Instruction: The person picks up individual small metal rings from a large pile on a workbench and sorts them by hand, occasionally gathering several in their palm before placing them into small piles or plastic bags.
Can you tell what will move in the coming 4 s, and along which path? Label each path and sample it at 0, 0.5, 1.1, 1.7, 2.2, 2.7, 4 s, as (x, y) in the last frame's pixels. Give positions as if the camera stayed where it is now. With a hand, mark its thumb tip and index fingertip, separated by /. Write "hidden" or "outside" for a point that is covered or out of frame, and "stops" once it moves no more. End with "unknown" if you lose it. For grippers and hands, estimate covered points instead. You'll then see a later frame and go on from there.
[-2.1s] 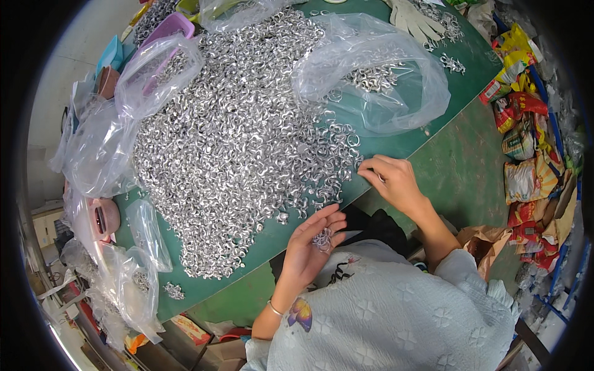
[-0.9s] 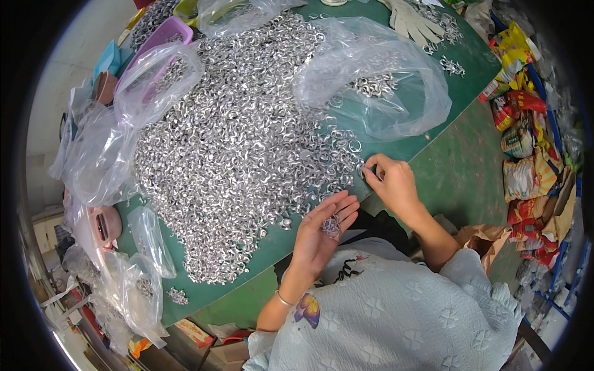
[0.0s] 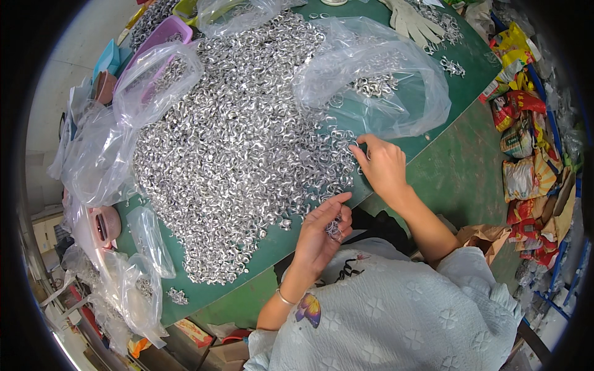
handful of silver metal rings: (333, 228) (331, 219) (330, 222) (328, 221) (328, 219) (329, 219) (285, 198)
small bunch of silver rings: hidden hidden (362, 146) (376, 148) (372, 151) (369, 148) (368, 171)
left hand: (336, 204)/(350, 195) (325, 193)/(342, 188) (333, 206)/(342, 192) (328, 203)/(339, 188) (326, 199)/(340, 183) (326, 200)/(340, 185) (277, 183)/(289, 164)
right hand: (356, 147)/(363, 144) (356, 165)/(354, 160) (348, 140)/(351, 131) (352, 145)/(353, 139) (348, 148)/(348, 146) (344, 148)/(344, 149) (358, 144)/(354, 151)

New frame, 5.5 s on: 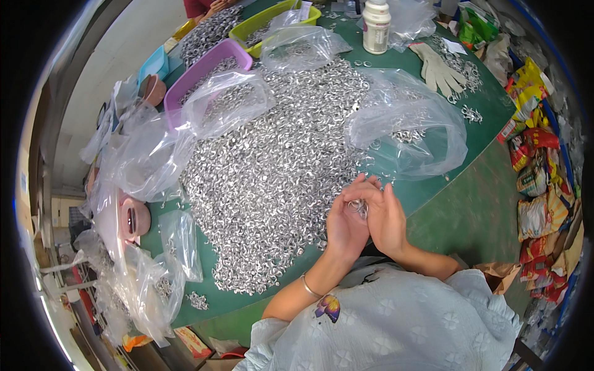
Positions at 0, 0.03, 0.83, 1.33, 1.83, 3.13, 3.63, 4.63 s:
handful of silver metal rings: (357, 207) (355, 207) (199, 289) hidden hidden hidden hidden hidden
left hand: (345, 190)/(361, 176) (345, 191)/(360, 177) (189, 289)/(188, 282) (207, 284)/(198, 275) (271, 272)/(238, 263) (249, 272)/(233, 266) (259, 282)/(251, 271) (249, 279)/(240, 275)
right hand: (386, 184)/(350, 197) (383, 188)/(347, 201) (336, 221)/(330, 225) (319, 246)/(314, 238) (280, 279)/(255, 262) (248, 258)/(231, 249) (276, 255)/(265, 254) (253, 256)/(245, 253)

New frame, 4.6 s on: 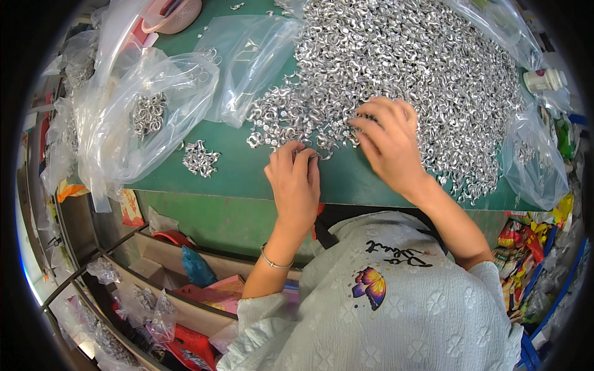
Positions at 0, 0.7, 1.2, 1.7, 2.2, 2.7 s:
small curved metal piece: hidden hidden (336, 139) (344, 142) (349, 139) (354, 134)
left hand: (314, 162)/(311, 150) (314, 145)/(313, 141) (326, 137)/(326, 132) (339, 139)/(341, 128) (338, 136)/(337, 127) (342, 141)/(342, 126)
right hand: (360, 137)/(357, 126) (358, 146)/(353, 132) (344, 145)/(342, 137) (357, 142)/(356, 133) (365, 146)/(360, 132) (364, 143)/(364, 136)

